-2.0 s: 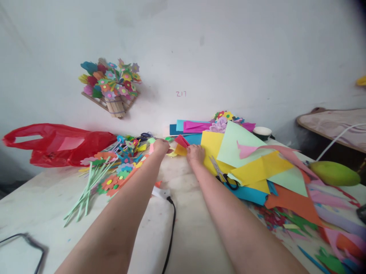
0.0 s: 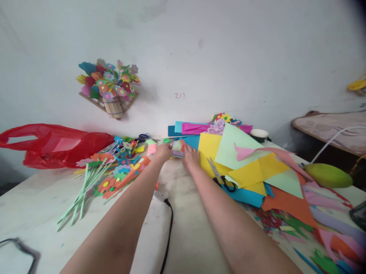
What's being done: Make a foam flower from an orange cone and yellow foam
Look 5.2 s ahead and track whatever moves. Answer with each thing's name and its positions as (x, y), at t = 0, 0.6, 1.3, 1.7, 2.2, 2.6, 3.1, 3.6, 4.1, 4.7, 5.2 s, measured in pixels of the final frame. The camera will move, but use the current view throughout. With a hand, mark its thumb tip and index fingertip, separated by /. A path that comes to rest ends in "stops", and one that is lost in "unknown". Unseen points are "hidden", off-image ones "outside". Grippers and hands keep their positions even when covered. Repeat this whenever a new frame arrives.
orange foam cone: (140, 166) (140, 166) (140, 166) (141, 164) (142, 160) (143, 163) (144, 152) (155, 143) (153, 147) (188, 150) (191, 154)
large yellow foam sheet: (209, 151) (209, 151) (209, 151) (209, 151) (209, 151) (209, 151) (209, 151) (209, 151) (207, 149) (208, 143) (207, 142)
blue-topped stack of colored paper: (188, 143) (188, 143) (184, 146) (182, 154) stops
left hand: (171, 152)/(172, 149) (174, 151)/(174, 150) (173, 147)/(174, 149) (153, 155)/(149, 153) (150, 162)/(138, 156) (145, 166)/(139, 161) (145, 158)/(141, 152) (159, 150)/(152, 142) (158, 154)/(150, 147) (189, 162)/(185, 150) (193, 166)/(190, 154)
right hand: (185, 154)/(184, 146) (185, 154)/(183, 155) (185, 150)/(183, 151) (189, 157)/(187, 157) (210, 165)/(206, 157) (224, 161)/(223, 159) (222, 158)/(220, 161) (221, 159)/(220, 158) (201, 173)/(201, 172) (208, 158)/(206, 165) (204, 153)/(197, 147)

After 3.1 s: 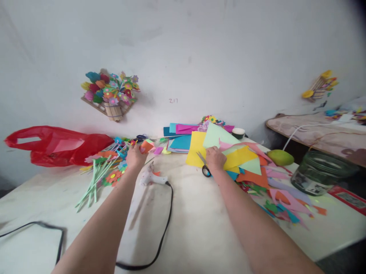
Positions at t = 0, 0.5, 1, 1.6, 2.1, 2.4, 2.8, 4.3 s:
orange foam cone: (145, 148) (155, 139) (153, 143) (182, 144) (184, 148) stops
large yellow foam sheet: (197, 147) (197, 147) (197, 144) (198, 139) (196, 136) (195, 139) (194, 139) (183, 140)
left hand: (147, 152)/(142, 148) (159, 145)/(152, 139) (158, 148)/(150, 144) (183, 153)/(180, 144) (187, 157)/(184, 148) (188, 155)/(186, 147) (188, 153)/(184, 133) (189, 154)/(178, 133)
right hand: (209, 150)/(207, 152) (208, 150)/(208, 150) (193, 163)/(193, 162) (198, 150)/(197, 156) (194, 144)/(189, 141) (188, 149)/(184, 143) (189, 149)/(182, 144) (191, 149)/(185, 142)

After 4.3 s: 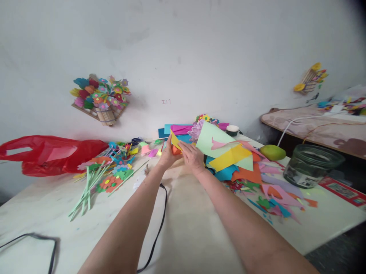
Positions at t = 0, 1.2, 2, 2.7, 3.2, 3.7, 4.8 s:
orange foam cone: (176, 150) (173, 148) (159, 132) (165, 144) (169, 152) hidden (154, 163)
large yellow foam sheet: (176, 142) (177, 146) (177, 136) (179, 139) (183, 139) (183, 143) (179, 163)
left hand: (183, 155)/(171, 135) (179, 152)/(173, 142) (169, 133)/(155, 123) unknown
right hand: (184, 150)/(178, 143) (185, 153)/(181, 145) (192, 143)/(191, 140) (199, 145)/(194, 139) (198, 141)/(200, 147) (197, 148)/(197, 151) (151, 170)/(153, 172)

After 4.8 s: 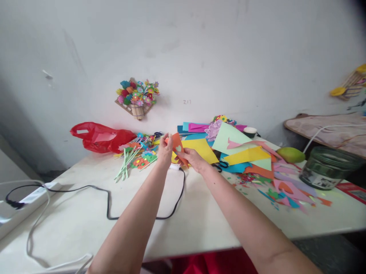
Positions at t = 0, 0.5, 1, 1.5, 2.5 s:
orange foam cone: (178, 148) (185, 148) (185, 150) (185, 149) (190, 151)
white hot glue gun: (173, 166) (168, 165) (167, 163) (155, 168) (143, 175)
left hand: (167, 135)/(168, 135) (168, 164)/(159, 160) (166, 168)/(164, 163) (150, 173)/(152, 165) (181, 168)/(182, 162)
right hand: (176, 152)/(177, 154) (184, 153)/(185, 154) (184, 155)/(184, 156) (184, 155)/(185, 156) (187, 155)/(189, 156)

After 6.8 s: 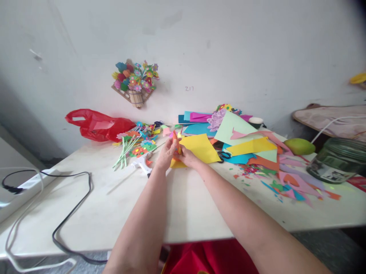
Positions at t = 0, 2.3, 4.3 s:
left hand: (176, 141)/(179, 138) (184, 149)/(180, 147) unknown
right hand: (174, 153)/(174, 147) (185, 160)/(178, 156) (205, 130)/(202, 134)

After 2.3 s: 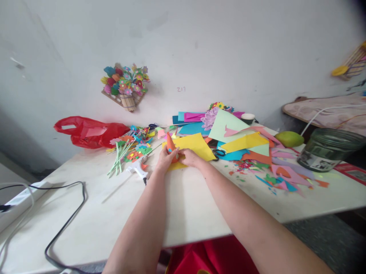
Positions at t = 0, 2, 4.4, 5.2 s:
right hand: (181, 161)/(174, 157) (198, 130)/(195, 134) (187, 155)/(181, 149) (168, 155)/(174, 145)

